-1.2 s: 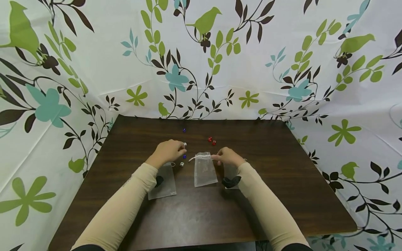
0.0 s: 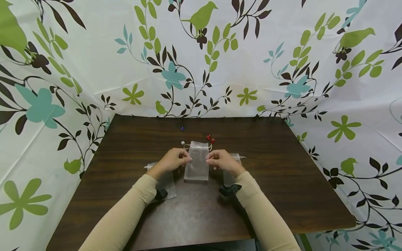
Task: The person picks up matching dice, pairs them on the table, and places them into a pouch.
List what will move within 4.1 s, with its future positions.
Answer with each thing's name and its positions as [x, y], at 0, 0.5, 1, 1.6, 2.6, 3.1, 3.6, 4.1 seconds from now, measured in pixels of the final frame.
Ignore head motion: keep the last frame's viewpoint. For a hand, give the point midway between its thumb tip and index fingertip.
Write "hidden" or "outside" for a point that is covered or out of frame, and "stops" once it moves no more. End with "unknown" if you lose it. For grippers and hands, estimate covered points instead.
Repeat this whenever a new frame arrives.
sheer white drawstring pouch: [197, 162] [202, 164] [198, 167] [198, 168] stops
left hand: [188, 162] [188, 165] [184, 177] [189, 168] [188, 175] stops
right hand: [204, 162] [208, 165] [207, 174] [206, 176] [201, 175] [201, 166] [213, 139] [212, 141]

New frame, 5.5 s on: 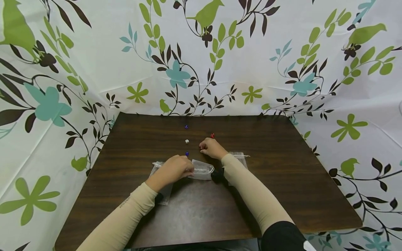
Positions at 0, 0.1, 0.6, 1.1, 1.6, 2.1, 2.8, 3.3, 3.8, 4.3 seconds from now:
red die: [212, 136] [212, 136] [212, 136] [212, 135] [210, 133] [208, 147] stops
right hand: [198, 151] [198, 149] [210, 132] [210, 134] [208, 134] [206, 149] [204, 151] [202, 150] [198, 149] [199, 147]

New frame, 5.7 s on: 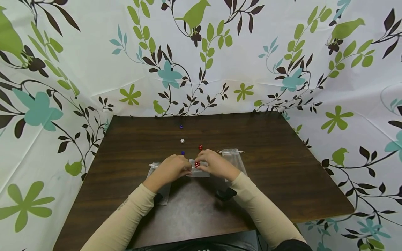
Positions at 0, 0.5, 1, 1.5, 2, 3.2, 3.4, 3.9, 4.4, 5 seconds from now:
red die: [197, 165] [197, 179] [197, 180] [197, 180] [197, 179] [198, 180] [197, 180] [196, 178] [195, 175] [197, 173]
red die: [200, 148] [200, 148] [200, 148] [200, 147] [200, 146] [202, 165] [202, 168] [200, 179] [199, 176] [201, 173]
left hand: [188, 176] [188, 176] [188, 177] [188, 177] [188, 177] [189, 176] [189, 177] [189, 174] [189, 155] [184, 150]
right hand: [194, 168] [194, 166] [199, 147] [198, 146] [197, 148] [198, 167] [199, 172] [203, 177] [205, 158] [209, 151]

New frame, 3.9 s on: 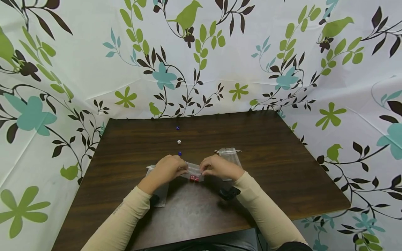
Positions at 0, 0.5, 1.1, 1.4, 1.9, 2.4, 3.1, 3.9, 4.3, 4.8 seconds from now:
sheer white drawstring pouch: [193, 172] [192, 164] [193, 162] [194, 161] [195, 162] [191, 153] stops
sheer white drawstring pouch: [230, 158] [230, 158] [230, 158] [230, 158] [239, 163] [239, 162] [236, 158] [236, 163] [236, 165] [238, 167]
red die: [197, 179] [195, 176] [198, 173] [199, 173] [199, 170] hidden hidden hidden hidden hidden
left hand: [185, 174] [185, 156] [180, 150] [178, 151] [189, 150] [208, 165] [215, 164] [212, 168] [210, 169] [215, 162]
right hand: [200, 177] [201, 157] [205, 151] [208, 149] [231, 149] [234, 163] [230, 162] [230, 165] [230, 169] [230, 168]

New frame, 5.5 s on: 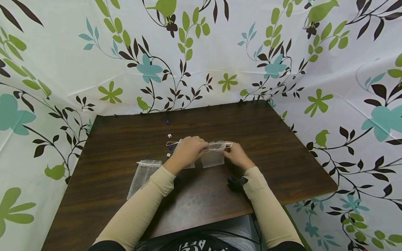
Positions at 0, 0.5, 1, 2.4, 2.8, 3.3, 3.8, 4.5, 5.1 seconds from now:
sheer white drawstring pouch: [214, 154] [215, 155] [210, 158] [207, 163] [207, 164] [210, 162] [210, 162] [211, 166] [211, 168]
white die: [169, 136] [169, 136] [169, 136] [169, 136] [170, 134] [200, 124] [201, 126] stops
left hand: [206, 151] [205, 159] [205, 161] [201, 168] [201, 168] [202, 170] [201, 170] [199, 175] [198, 176]
right hand: [219, 151] [219, 158] [216, 161] [164, 135] [167, 134] [198, 126] [196, 127] [163, 157] [163, 153]

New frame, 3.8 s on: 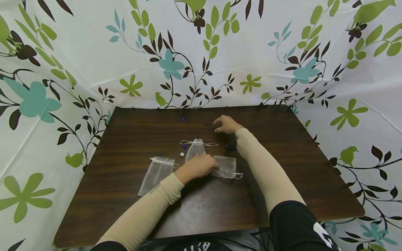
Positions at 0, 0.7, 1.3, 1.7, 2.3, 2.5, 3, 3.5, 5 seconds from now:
sheer white drawstring pouch: [225, 167] [226, 172] [226, 174] [227, 169] [228, 169] [228, 169] [228, 170] [225, 165] [221, 159]
white die: [218, 128] [219, 130] [219, 130] [219, 130] [219, 130] [219, 130] [219, 130] [219, 128] [224, 165]
white die: [182, 154] [182, 154] [183, 150] [196, 131] [223, 125] [223, 129] [221, 131] hidden [221, 131]
left hand: [216, 175] [213, 180] [212, 181] [213, 181] [214, 180] [213, 180] [214, 181] [214, 177] [213, 165]
right hand: [212, 128] [178, 157] [178, 152] [192, 131] [222, 126] [220, 130] [219, 131] [217, 128] [220, 130]

